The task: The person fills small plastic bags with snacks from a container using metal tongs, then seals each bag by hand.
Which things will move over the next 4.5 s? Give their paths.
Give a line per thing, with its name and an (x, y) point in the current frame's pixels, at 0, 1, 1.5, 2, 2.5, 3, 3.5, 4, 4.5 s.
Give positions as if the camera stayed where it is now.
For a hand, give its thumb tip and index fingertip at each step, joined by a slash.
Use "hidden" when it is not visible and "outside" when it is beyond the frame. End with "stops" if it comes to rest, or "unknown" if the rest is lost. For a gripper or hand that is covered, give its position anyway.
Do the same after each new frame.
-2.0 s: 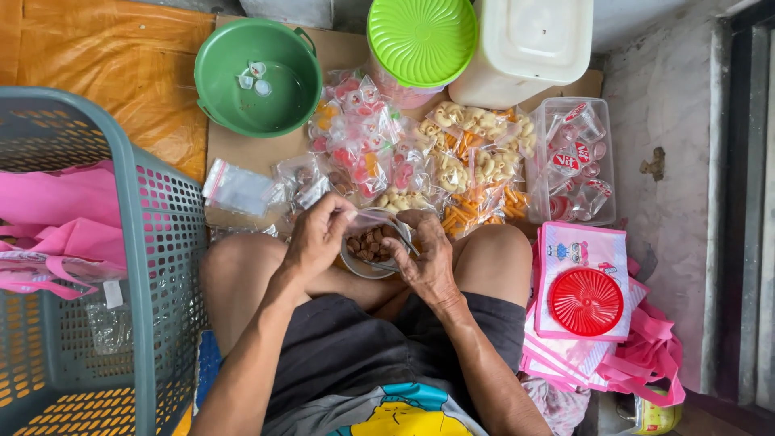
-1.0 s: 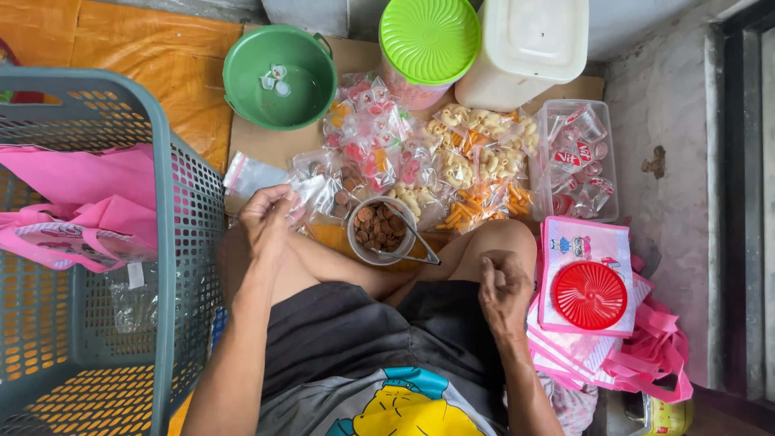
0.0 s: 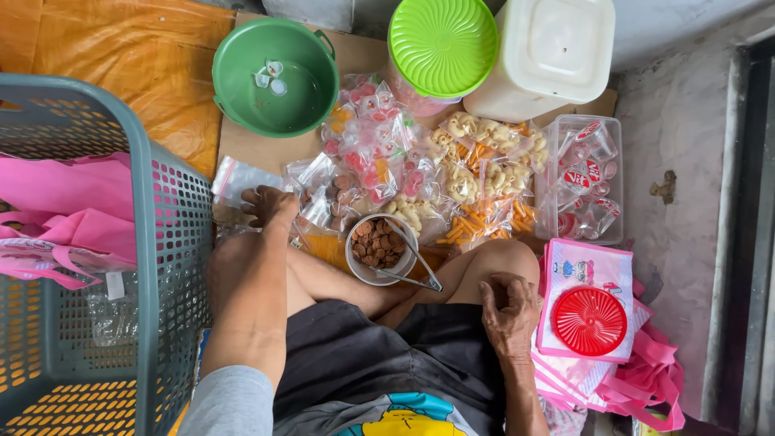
small clear plastic bag: hidden (258, 187) (398, 303) (393, 301) (383, 311) (387, 307) (376, 311) stops
left hand: (284, 200)/(265, 196) (290, 179)/(259, 177) (338, 273)/(381, 310) (378, 310)/(343, 286) (379, 308)/(380, 298) (390, 309)/(381, 292) (370, 301)/(369, 287) (372, 300)/(363, 291) (374, 305)/(365, 292)
right hand: (481, 282)/(493, 281) (482, 282)/(491, 282) (433, 279)/(397, 285) (397, 298)/(404, 304) (377, 302)/(386, 305) (384, 306)/(386, 307) (374, 312)/(376, 316) (380, 307)/(374, 313) (379, 309)/(381, 311)

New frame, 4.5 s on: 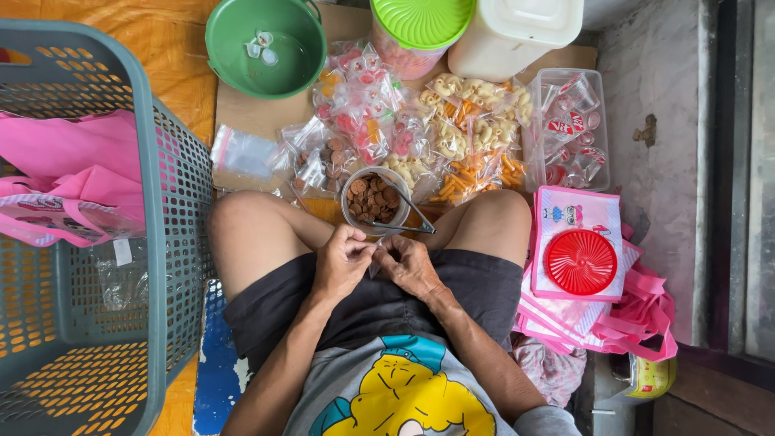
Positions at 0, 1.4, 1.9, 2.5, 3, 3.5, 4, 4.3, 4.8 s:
metal tongs: (409, 216) (409, 216) (409, 216) (394, 223) (403, 206) (392, 201) (405, 210) (381, 228) (395, 226)
small clear plastic bag: (375, 252) (364, 225) (373, 215) (301, 215) (300, 201) stops
left hand: (371, 249)/(362, 238) (349, 235)/(343, 227) (376, 238)/(360, 230) (331, 199)/(327, 196) (330, 186)/(330, 191) (329, 180)/(328, 186) (320, 180)/(328, 188) (306, 179)/(325, 181) (308, 182)/(324, 183)
right hand: (375, 251)/(378, 254) (378, 250)/(367, 245) (397, 225)/(397, 242) (386, 235)/(399, 201) (415, 225)/(418, 211) (403, 215)/(407, 211) (418, 231)/(424, 220) (409, 251)/(413, 234) (405, 249)/(416, 226)

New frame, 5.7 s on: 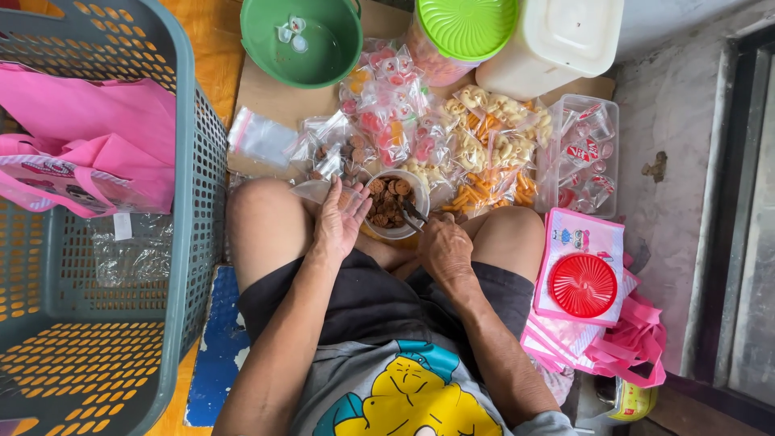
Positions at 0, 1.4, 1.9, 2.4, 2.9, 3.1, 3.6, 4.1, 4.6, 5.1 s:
metal tongs: (413, 217) (401, 216) (420, 229) (391, 229) (418, 213) (416, 213) (419, 217) (421, 212) (389, 226) (426, 216)
right hand: (424, 237)/(434, 237) (409, 234)/(405, 228) (442, 256)/(444, 246) (406, 254)/(411, 237) (433, 232)/(434, 219) (429, 230)/(430, 217) (431, 239)/(434, 228) (439, 232)/(440, 226) (412, 250)/(413, 237) (442, 239)/(443, 218)

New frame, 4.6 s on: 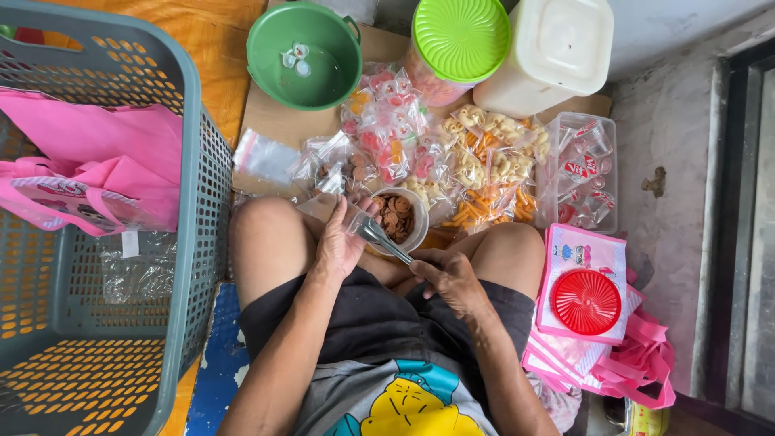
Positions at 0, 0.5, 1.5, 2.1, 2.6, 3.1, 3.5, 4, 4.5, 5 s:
metal tongs: (385, 242) (424, 233) (429, 233) (380, 243) (411, 236) (423, 235) stops
small clear plastic bag: (329, 211) (323, 210) (323, 211) (324, 212) (325, 214) (348, 221) (399, 228) (403, 246) (400, 249) (397, 250)
left hand: (342, 193)/(357, 194) (335, 195)/(347, 193) (330, 193)/(347, 194) (343, 196)/(358, 194) (338, 197)/(353, 193) (369, 210)/(383, 198) (353, 221)/(370, 216) (401, 238)/(398, 235) (404, 243)/(395, 227) (402, 243)/(389, 229)
right hand: (410, 266)/(411, 254) (441, 255)/(441, 235) (435, 252)/(442, 236) (404, 268)/(407, 254) (414, 255)/(428, 229) (371, 242)/(381, 239) (428, 227)/(428, 230) (418, 237)/(424, 227) (410, 243)/(421, 234) (406, 245)/(416, 233)

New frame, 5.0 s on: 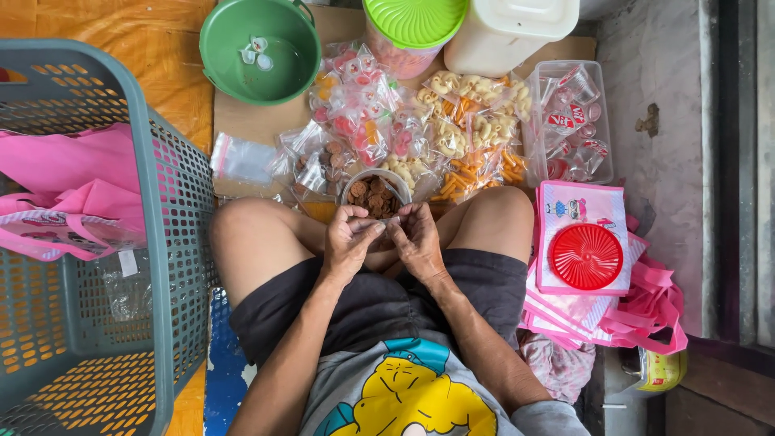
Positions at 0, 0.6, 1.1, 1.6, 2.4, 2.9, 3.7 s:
small clear plastic bag: (379, 233) (380, 230) (384, 227) (314, 166) (310, 153) (321, 167) (321, 167)
small clear plastic bag: hidden hidden hidden hidden (238, 161) (240, 158) (374, 235)
left hand: (383, 225)/(369, 213) (376, 227)/(358, 213) (365, 224)/(351, 217) (299, 167)/(288, 164) (286, 141)/(276, 127) (282, 170)/(258, 168) (333, 208)/(371, 222)
right hand: (388, 227)/(397, 213) (397, 222)/(412, 214) (408, 217)/(420, 212) (455, 222)/(463, 215) (479, 230)/(483, 223) (468, 228)/(476, 221) (398, 226)/(397, 235)

